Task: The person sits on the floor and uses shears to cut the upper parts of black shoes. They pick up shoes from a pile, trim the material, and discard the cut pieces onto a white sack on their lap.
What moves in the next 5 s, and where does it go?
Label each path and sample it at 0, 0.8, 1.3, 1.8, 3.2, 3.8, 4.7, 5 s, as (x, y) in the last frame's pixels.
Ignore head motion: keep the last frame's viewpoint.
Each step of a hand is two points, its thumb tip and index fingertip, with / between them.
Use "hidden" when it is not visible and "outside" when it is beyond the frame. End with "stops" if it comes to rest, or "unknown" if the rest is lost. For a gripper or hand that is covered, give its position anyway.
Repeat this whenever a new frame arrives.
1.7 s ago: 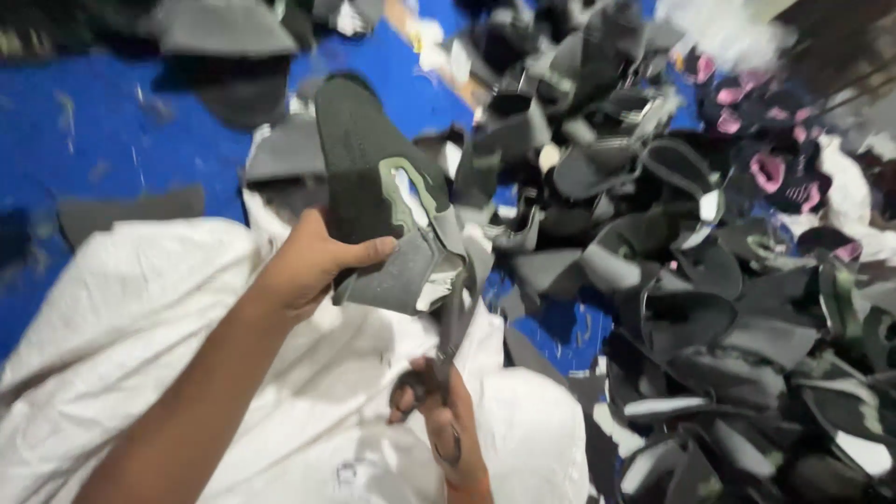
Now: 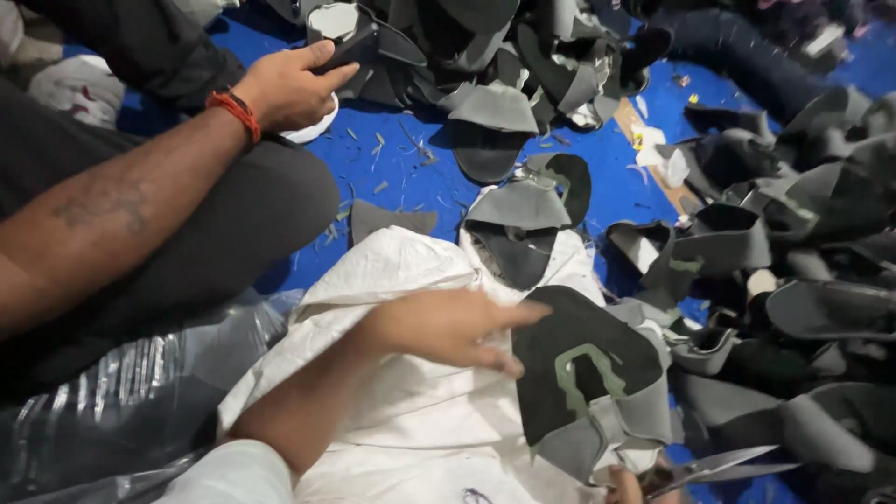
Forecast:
metal shears: (682, 476) (587, 409) (637, 420) hidden (649, 477) (634, 441) (609, 425) (571, 484)
black and grey shoe upper: (591, 385) (494, 372) (471, 410) (474, 412) (507, 387) (507, 401) (476, 427) (476, 417)
left hand: (516, 376)/(542, 309) (519, 432)/(521, 417) (509, 425)/(509, 419) (503, 415)/(509, 407) (545, 445)/(546, 436) (506, 349)/(516, 346) (498, 429)/(497, 421) (495, 414)/(498, 411)
right hand: (644, 483)/(651, 470) (558, 432)/(581, 410) (590, 444)/(602, 437) unknown

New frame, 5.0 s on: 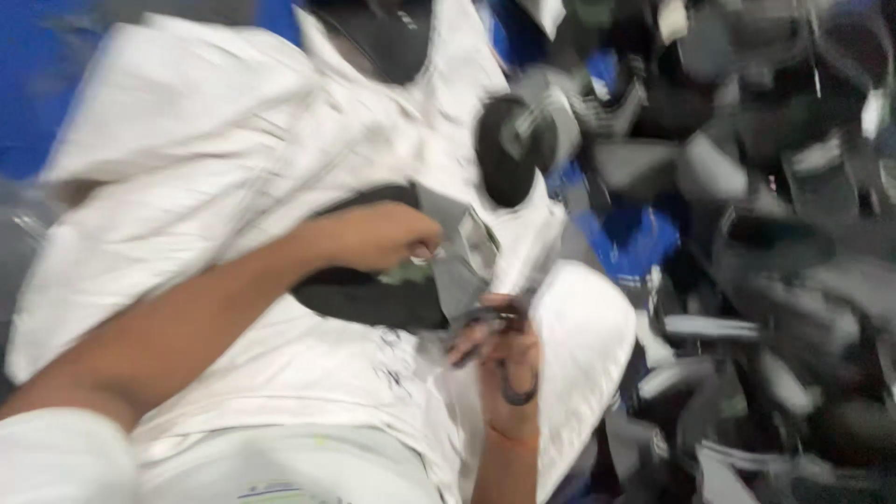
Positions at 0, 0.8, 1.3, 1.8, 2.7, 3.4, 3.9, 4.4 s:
metal shears: (512, 311) (454, 337) (448, 335) (451, 335) (623, 306) (529, 355) (494, 320) (502, 320)
black and grey shoe upper: (399, 266) (408, 267) (393, 259) (403, 247) (508, 272) (507, 194) (538, 214) (521, 216)
left hand: (421, 258)/(424, 253) (452, 226)/(459, 212) (450, 223)/(454, 224) (422, 158)/(411, 123) (513, 267)/(504, 226) (469, 176)/(511, 181) (458, 191)/(505, 211) (458, 194)/(498, 204)
right hand: (535, 337)/(498, 301) (455, 369)/(432, 366) (455, 361)/(428, 360) (456, 362)/(430, 361) (540, 304)/(584, 286) (573, 454)/(477, 345) (527, 395)/(450, 337) (525, 399)/(460, 336)

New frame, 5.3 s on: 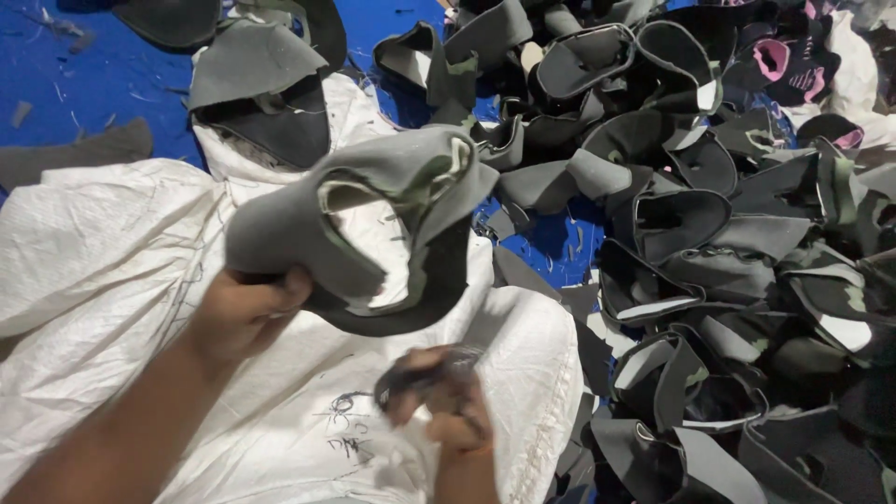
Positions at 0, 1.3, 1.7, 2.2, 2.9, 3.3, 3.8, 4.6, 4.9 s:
metal shears: (434, 374) (449, 320) (396, 350) (420, 326) (396, 337) (467, 295) (476, 306) (498, 301) (476, 300)
black and grey shoe upper: (361, 231) (332, 222) (316, 229) (310, 215) (313, 217) (378, 252) hidden hidden hidden
black and grey shoe upper: (409, 175) (409, 175) (409, 175) (409, 175) (409, 175) (409, 175) (409, 175) (391, 176) (270, 293)
left hand: (293, 284)/(309, 252) (324, 260)/(336, 176) (298, 264)/(313, 172) (307, 251)/(302, 159) (329, 266)/(306, 172) (397, 263)/(379, 215) (355, 31)/outside (423, 191)/(407, 165) (303, 419)/(276, 402)
right hand: (443, 421)/(433, 356) (451, 383)/(422, 308) (409, 420)/(364, 355) (389, 387)/(382, 332) (373, 400)/(362, 356) (426, 327)/(432, 297) (438, 321)/(446, 303) (454, 307)/(465, 286) (425, 309)/(446, 285)

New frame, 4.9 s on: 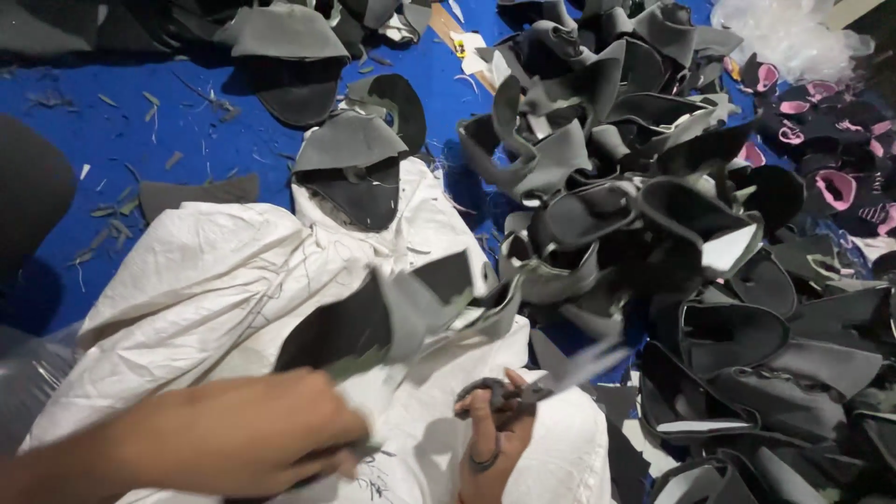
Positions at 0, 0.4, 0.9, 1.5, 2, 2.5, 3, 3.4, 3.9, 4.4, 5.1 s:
metal shears: (532, 392) (500, 385) (465, 429) (432, 436) (428, 446) (426, 438) (433, 432) (433, 430) (439, 429) (436, 430) (432, 425)
black and grey shoe upper: (371, 329) (333, 360) (364, 317) (360, 310) (360, 321) (376, 320) (410, 332) (406, 340) (436, 360) (429, 370) (403, 361)
left hand: (360, 463)/(340, 442) (402, 394)/(400, 387) (401, 359)/(411, 356) (399, 350)/(407, 348) (408, 352)/(411, 350) (404, 343)/(410, 340) (406, 324)/(425, 300) (420, 312)/(425, 303) (430, 325)/(415, 324) (462, 334)/(440, 314) (416, 314)/(415, 321)
right hand: (481, 391)/(504, 372) (450, 403)/(473, 377) (463, 455)/(437, 422) (466, 459)/(410, 461) (472, 472)/(399, 477) (468, 461)/(399, 471) (429, 460)/(408, 465) (427, 459)/(408, 462) (426, 466)/(411, 460) (424, 460)/(407, 455) (454, 455)/(407, 452)

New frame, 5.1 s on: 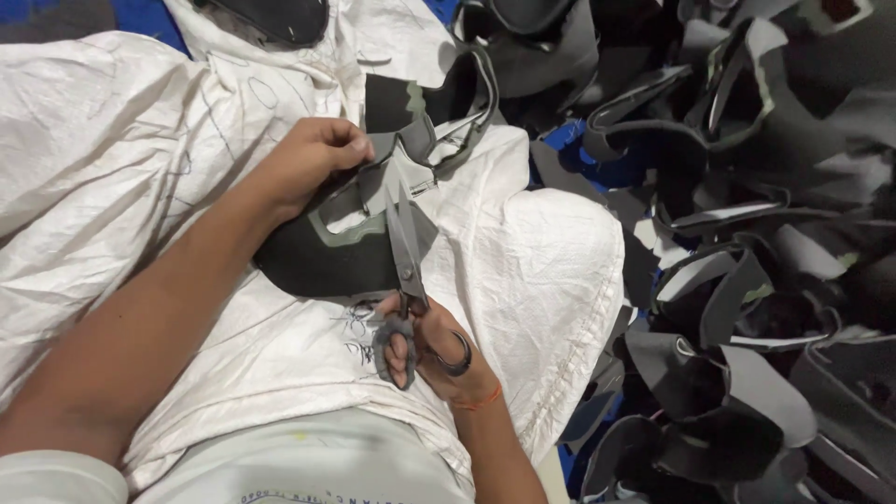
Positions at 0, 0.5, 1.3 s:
metal shears: (409, 279) (393, 263) (394, 256)
right hand: (438, 308)/(385, 308) (440, 278)/(381, 304) (429, 281)/(390, 297)

